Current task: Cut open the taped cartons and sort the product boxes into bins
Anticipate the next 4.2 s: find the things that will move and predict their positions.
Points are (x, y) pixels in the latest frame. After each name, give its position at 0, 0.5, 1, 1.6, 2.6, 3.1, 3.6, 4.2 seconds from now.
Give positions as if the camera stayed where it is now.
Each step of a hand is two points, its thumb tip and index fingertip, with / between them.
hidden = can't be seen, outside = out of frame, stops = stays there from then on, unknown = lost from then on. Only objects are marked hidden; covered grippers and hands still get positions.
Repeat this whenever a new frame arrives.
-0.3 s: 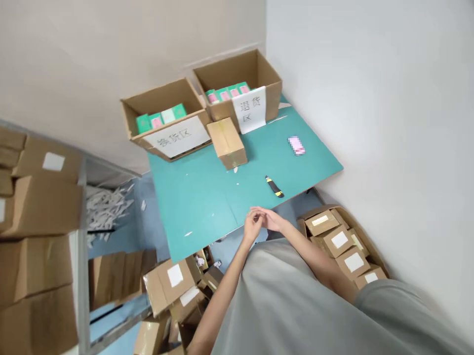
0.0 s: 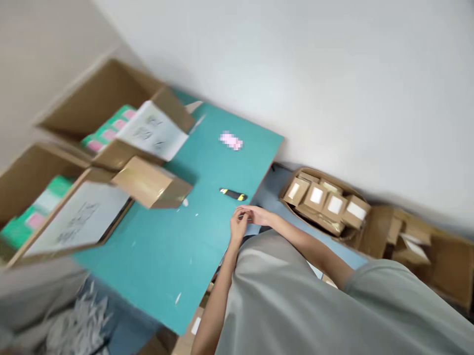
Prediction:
small taped carton: hidden (412, 226) (412, 226) (412, 226) (412, 226) (412, 226) (410, 223) (427, 239)
small taped carton with white and blue label: hidden (406, 243) (406, 243) (406, 243) (406, 243) (406, 243) (414, 250) (424, 259)
left hand: (246, 214)/(249, 213) (305, 246)/(305, 245) (339, 269)/(339, 269) (390, 280)/(393, 281) (423, 266)/(421, 264) (408, 248)/(397, 241) (406, 228)/(402, 219) (418, 249)/(417, 233)
right hand: (237, 207)/(236, 210) (304, 235)/(300, 239) (340, 259)/(335, 262) (402, 267)/(396, 273) (444, 263)/(437, 262) (415, 246)/(404, 250) unknown

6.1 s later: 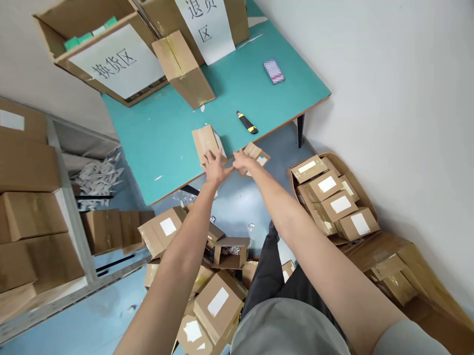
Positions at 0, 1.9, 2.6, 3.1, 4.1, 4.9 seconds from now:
carton with handwritten numbers and written white label: hidden hidden (373, 252) (395, 285) (238, 141) (196, 137)
left hand: (234, 168)/(220, 149) (357, 253)/(352, 235) unknown

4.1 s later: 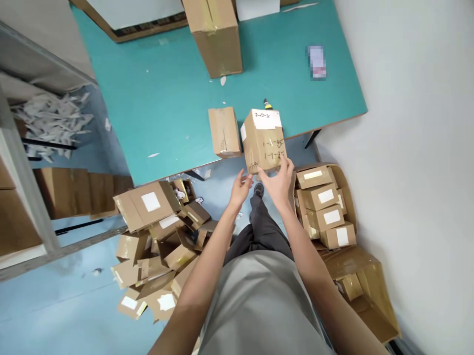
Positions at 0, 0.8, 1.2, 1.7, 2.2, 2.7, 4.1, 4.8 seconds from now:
small taped carton with white and blue label: (261, 176) (261, 176) (261, 176) (263, 175) (265, 183) (168, 145) (172, 122) (139, 115)
carton with handwritten numbers and written white label: (263, 140) (212, 119) (212, 119) (212, 119) (212, 119) (212, 119) (227, 101) (225, 103)
right hand: (260, 168)/(279, 153) (255, 173)/(263, 171) (264, 195)/(265, 194) (264, 189)/(267, 185) (268, 191)/(264, 195) (177, 167)/(191, 156) (218, 121)/(241, 97) (217, 121)/(236, 96)

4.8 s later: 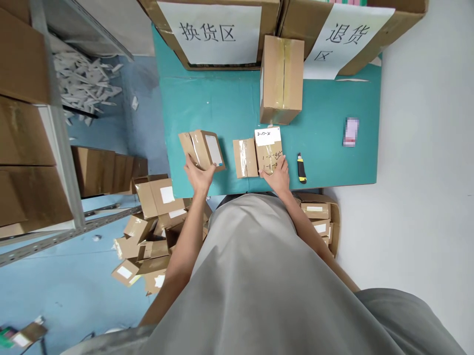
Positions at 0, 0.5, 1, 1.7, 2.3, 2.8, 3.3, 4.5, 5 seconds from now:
small taped carton: (245, 158) (245, 158) (245, 158) (237, 153) (302, 213) (344, 293) (333, 346) outside hidden
small taped carton with white and blue label: (202, 151) (221, 156) (221, 155) (210, 157) (274, 192) (341, 264) (341, 321) hidden hidden
carton with handwritten numbers and written white label: (269, 150) (272, 147) (287, 152) (281, 153) stops
left hand: (215, 167)/(187, 153) (233, 172)/(208, 157) (234, 172)/(209, 156) (221, 170)/(211, 162) (265, 204)/(266, 178) (337, 277)/(331, 255) (347, 326)/(340, 307) outside (301, 348)/(301, 343)
right hand: (261, 170)/(282, 154) (267, 168)/(285, 149) (279, 172)/(299, 155) (240, 163)/(250, 148) (310, 238)/(312, 219) (343, 315)/(341, 298) outside/(320, 342) outside outside/(304, 351)

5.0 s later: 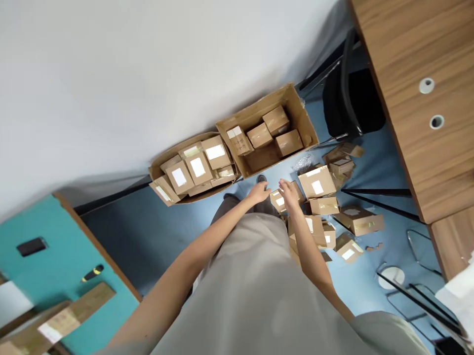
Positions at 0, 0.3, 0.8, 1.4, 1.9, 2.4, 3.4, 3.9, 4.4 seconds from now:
carton with handwritten numbers and split white label: (239, 140) (239, 140) (238, 136) (260, 143) (264, 139) (264, 138) (259, 157) (155, 241) (104, 343)
plain carton with white and blue side label: hidden hidden hidden (241, 143) (241, 143) (241, 143) (184, 173) (101, 310) outside
left hand: (273, 189)/(272, 187) (253, 172)/(251, 168) (236, 152)/(236, 155) (243, 155)/(241, 158) (248, 152)/(239, 152) (249, 145)/(234, 146) (204, 188)/(161, 189) (135, 292)/(108, 327) outside
right hand: (281, 181)/(279, 180) (251, 160)/(254, 161) (233, 149)/(246, 141) (259, 151)/(274, 142) (263, 152)/(275, 141) (262, 152)/(274, 140) (260, 173)/(282, 153) (173, 247)/(173, 218) (122, 333)/(94, 322)

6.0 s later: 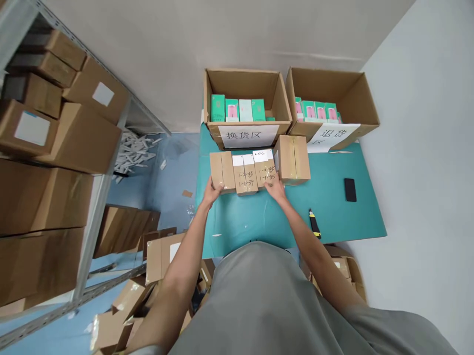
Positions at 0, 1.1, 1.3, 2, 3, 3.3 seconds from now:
carton with handwritten numbers and written white label: (265, 168) (270, 156) stops
carton with handwritten numbers and split white label: (244, 173) (249, 159) stops
plain carton with white and blue side label: (222, 171) (227, 161) stops
long carton with yellowish tape: (293, 159) (293, 159) (293, 159) (292, 157) (274, 203) (269, 215)
left hand: (225, 184)/(213, 173) (312, 201)/(313, 195) (329, 205)/(330, 201) (286, 176)/(277, 172) (247, 243)/(240, 231) (255, 242)/(251, 230)
right hand: (262, 183)/(273, 172) (342, 188)/(343, 184) (344, 186)/(347, 181) (309, 176)/(305, 172) unknown

